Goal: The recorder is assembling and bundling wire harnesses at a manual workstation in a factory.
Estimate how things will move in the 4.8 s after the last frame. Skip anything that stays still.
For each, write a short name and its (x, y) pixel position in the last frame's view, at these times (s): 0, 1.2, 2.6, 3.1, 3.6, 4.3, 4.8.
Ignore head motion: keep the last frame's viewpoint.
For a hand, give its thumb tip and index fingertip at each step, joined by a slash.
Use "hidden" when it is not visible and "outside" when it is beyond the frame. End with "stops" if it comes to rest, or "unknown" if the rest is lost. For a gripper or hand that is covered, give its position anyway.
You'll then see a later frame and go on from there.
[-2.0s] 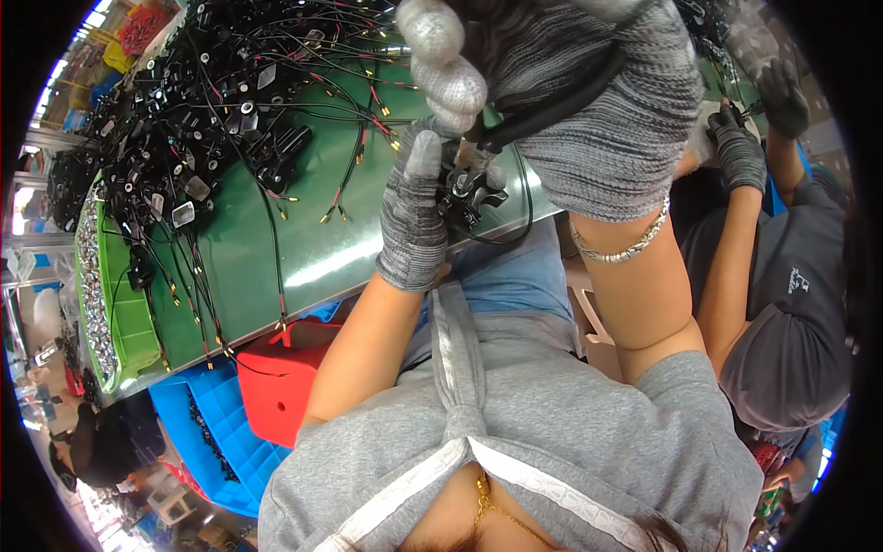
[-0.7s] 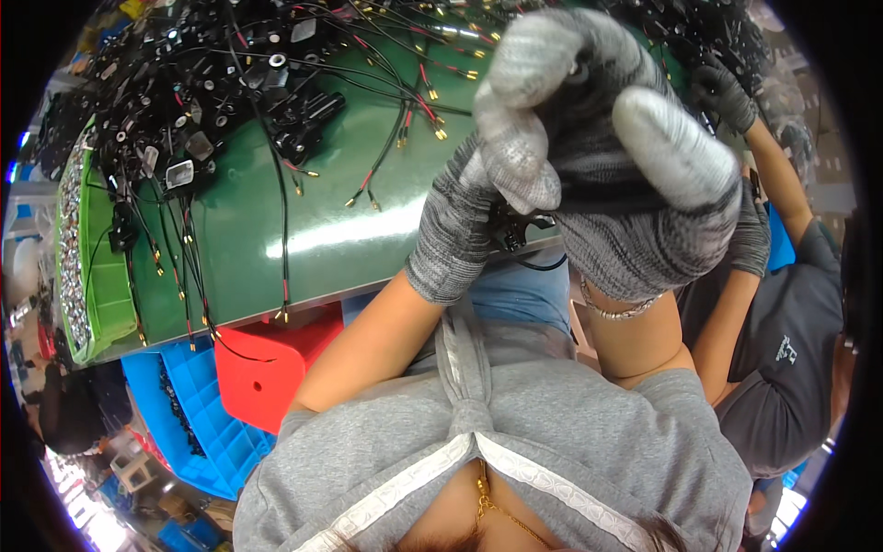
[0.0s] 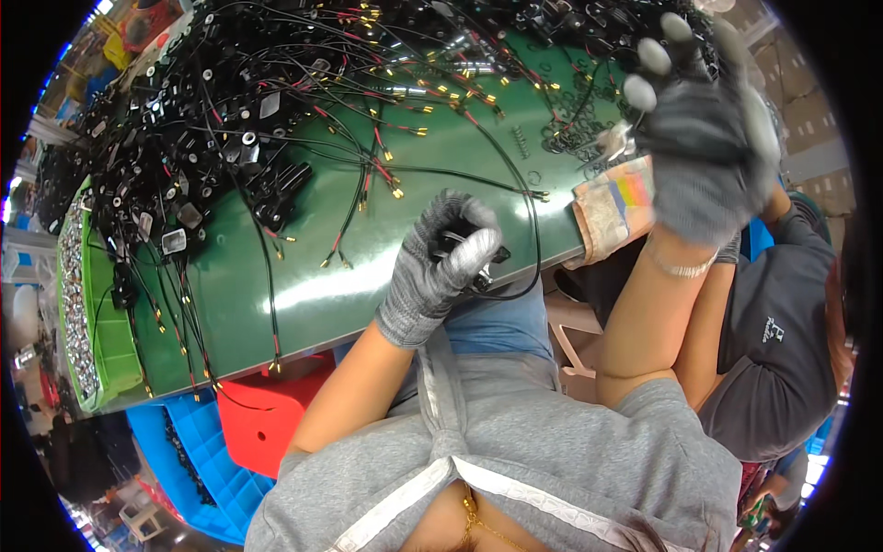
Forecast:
black-handled circlip pliers: (669, 138) (537, 269) (548, 262) (584, 233) (608, 218) (587, 151) (569, 108)
black brake cylinder housing with wire: (469, 255) (473, 267) (483, 274) (475, 268) hidden hidden hidden
left hand: (488, 250)/(485, 219) (434, 217)/(476, 198) (465, 261)/(488, 216) (470, 242)/(472, 212) (149, 37)/(131, 43) (311, 264)/(301, 249) (350, 272)/(331, 237)
right hand: (744, 92)/(695, 8) (492, 256)/(472, 228) (536, 209)/(556, 169) (694, 229)/(670, 83) (664, 174)/(647, 125) (477, 26)/(500, 27) (535, 66)/(527, 61)

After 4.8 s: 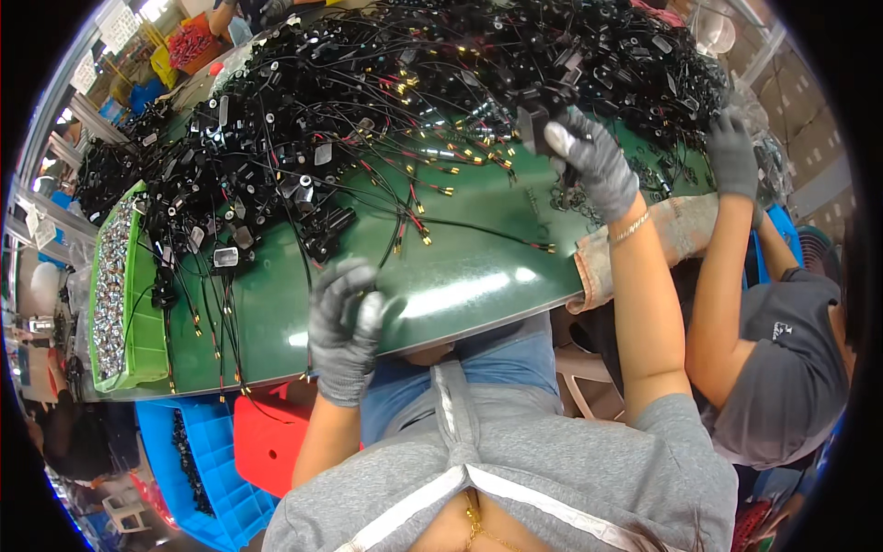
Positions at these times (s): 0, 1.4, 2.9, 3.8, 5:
black-handled circlip pliers: (568, 168) hidden hidden (567, 209) (567, 206)
black brake cylinder housing with wire: (541, 124) (386, 291) (377, 321) (396, 303) (402, 313)
left hand: (384, 298)/(371, 268) (431, 307)/(374, 244) (417, 311)/(376, 260) (429, 318)/(397, 282) (380, 312)/(397, 306)
right hand: (540, 134)/(536, 129) (475, 141)/(482, 134) (404, 295)/(393, 247) (581, 182)/(606, 127) (569, 178)/(594, 124)

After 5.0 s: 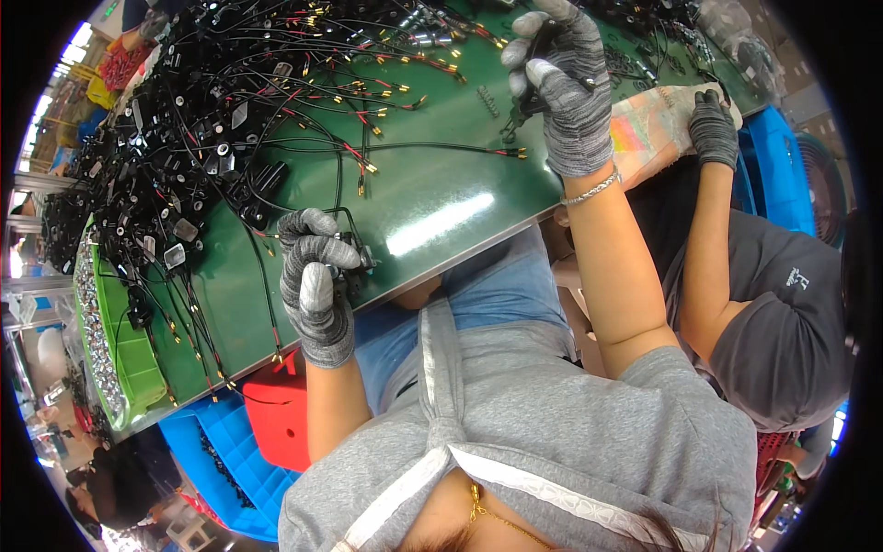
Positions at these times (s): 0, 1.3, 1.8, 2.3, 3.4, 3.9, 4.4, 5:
black-handled circlip pliers: (531, 99) (524, 110) (464, 110) (282, 255) (250, 295) (211, 280) hidden hidden
black brake cylinder housing with wire: (348, 269) (350, 260) (361, 257) (351, 255) (360, 253) (391, 237) (377, 244) (355, 255)
left hand: (316, 276)/(345, 260) (333, 253)/(335, 229) (341, 245)/(315, 207) (306, 227)/(332, 208) (373, 245)/(315, 212) (389, 248)/(367, 220) (380, 261)/(344, 234) (405, 260)/(328, 220)
right hand: (527, 65)/outside (554, 60)/(522, 20) outside (259, 105)/(186, 146) (225, 211)/(162, 221) (205, 279)/(169, 272) (233, 339)/(167, 309) (463, 35)/(456, 17)

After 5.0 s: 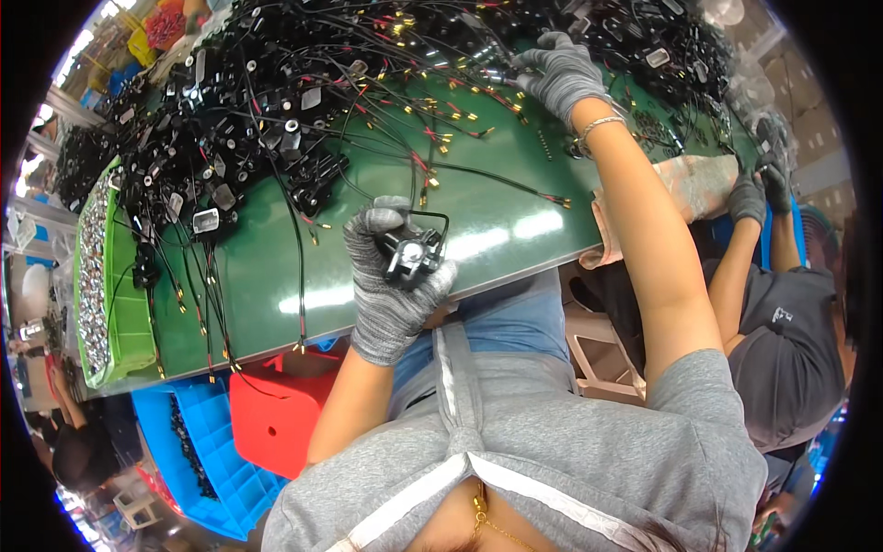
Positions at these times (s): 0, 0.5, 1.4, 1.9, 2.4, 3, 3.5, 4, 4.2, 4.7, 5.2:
black-handled circlip pliers: hidden hidden (482, 231) (527, 204) (491, 219) (488, 239) (544, 194) (633, 170) hidden hidden hidden
black brake cylinder housing with wire: (411, 257) (422, 256) (426, 265) (427, 275) (434, 281) (447, 298) (442, 281) hidden hidden hidden hidden
black brake cylinder housing with wire: hidden hidden hidden hidden hidden hidden hidden (581, 36) (581, 36) (565, 41) (408, 216)
silver piston with spring: (411, 253) (429, 258) hidden hidden hidden hidden hidden hidden hidden hidden hidden
left hand: (454, 271)/(395, 217) (461, 275)/(400, 215) (462, 284)/(415, 228) (467, 298)/(412, 247) (465, 292)/(429, 258) (474, 289)/(448, 279) (469, 284)/(439, 260) (262, 14)/(196, 7) (399, 169)/(375, 110) (352, 234)/(355, 191) (363, 199)/(376, 157)
right hand: (528, 77)/(525, 59) (474, 144)/(468, 121) (450, 260)/(445, 231) (621, 92)/(589, 47) (598, 127)/(523, 46) (597, 152)/(516, 50) (621, 137)/(573, 86) (627, 100)/(601, 70) (572, 53)/(576, 38) (569, 42)/(581, 19) (516, 85)/(516, 75)

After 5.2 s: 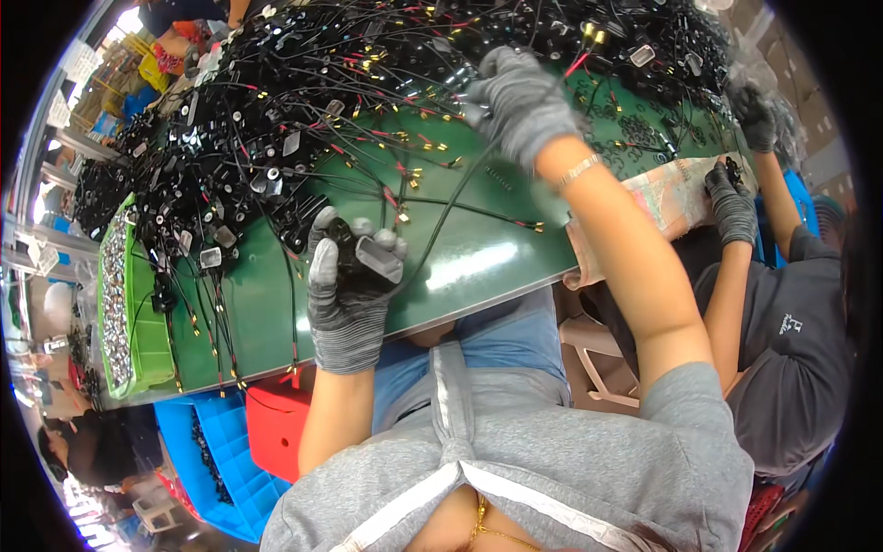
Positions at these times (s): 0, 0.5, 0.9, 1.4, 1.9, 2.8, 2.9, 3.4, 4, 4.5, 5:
black-handled circlip pliers: hidden hidden hidden hidden hidden (572, 150) (572, 155) (568, 183) (569, 198) (568, 194) (584, 180)
black brake cylinder housing with wire: (362, 262) (368, 274) (369, 271) (370, 281) (365, 281) (376, 294) (381, 297) (387, 308) stops
silver piston with spring: hidden hidden hidden (515, 90) (410, 209) (370, 288) (374, 291) hidden hidden hidden hidden
left hand: (326, 248)/(340, 207) (408, 292)/(357, 227) (406, 291)/(359, 224) (418, 292)/(377, 232) (427, 286)/(378, 232) (383, 305)/(373, 258) (384, 310)/(379, 279) (362, 325)/(382, 317) (375, 318)/(392, 310) (378, 310)/(387, 294) (380, 312)/(385, 297)
right hand: (484, 113)/(485, 101) (485, 110)/(484, 91) (501, 108)/(504, 96) (523, 74)/(534, 60) (420, 165)/(412, 142) (591, 110)/(614, 58) (586, 118)/(604, 66) (596, 151)/(612, 83) (599, 159)/(607, 92) (598, 155)/(602, 89) (598, 135)/(603, 79)

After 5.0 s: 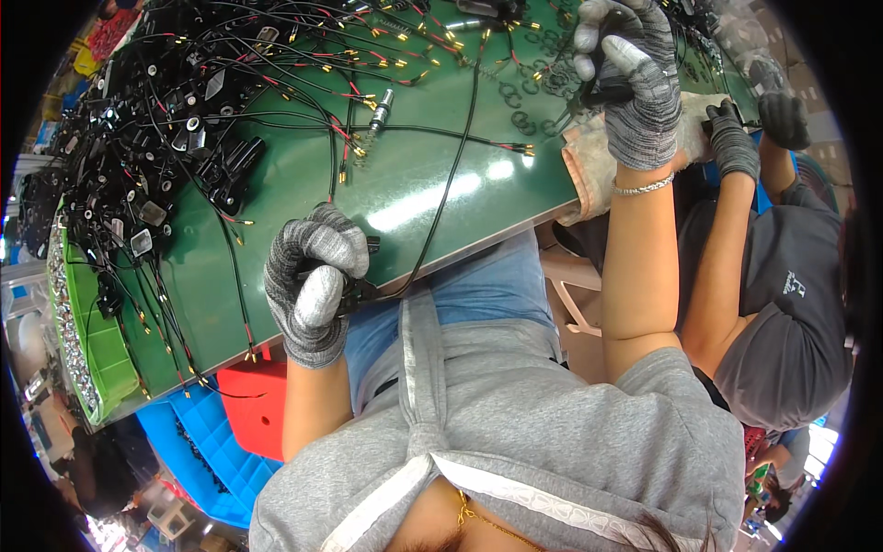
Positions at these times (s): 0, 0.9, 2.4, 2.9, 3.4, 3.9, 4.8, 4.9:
black-handled circlip pliers: (593, 94) (597, 96) (502, 180) (514, 173) (510, 179) (315, 294) (288, 275) (274, 274)
black brake cylinder housing with wire: (353, 276) (349, 273) (339, 252) (330, 268) (341, 260) (359, 255) (358, 277) (352, 276)
silver piston with spring: hidden hidden hidden hidden hidden (377, 242) (367, 265) (357, 265)
small black circlip: hidden hidden (457, 202) (464, 199) (465, 198) (269, 344) (258, 316) (246, 309)
left hand: (335, 283)/(340, 257) (340, 284)/(338, 252) (354, 244)/(329, 206) (345, 274)/(322, 229) (369, 259)/(336, 214) (416, 263)/(356, 198) (404, 260)/(339, 231) (398, 257)/(332, 234)
right hand: (616, 42)/outside (625, 28)/(656, 21) (627, 192)/(501, 60) (579, 158)/(521, 44) (573, 145)/(500, 70) unknown

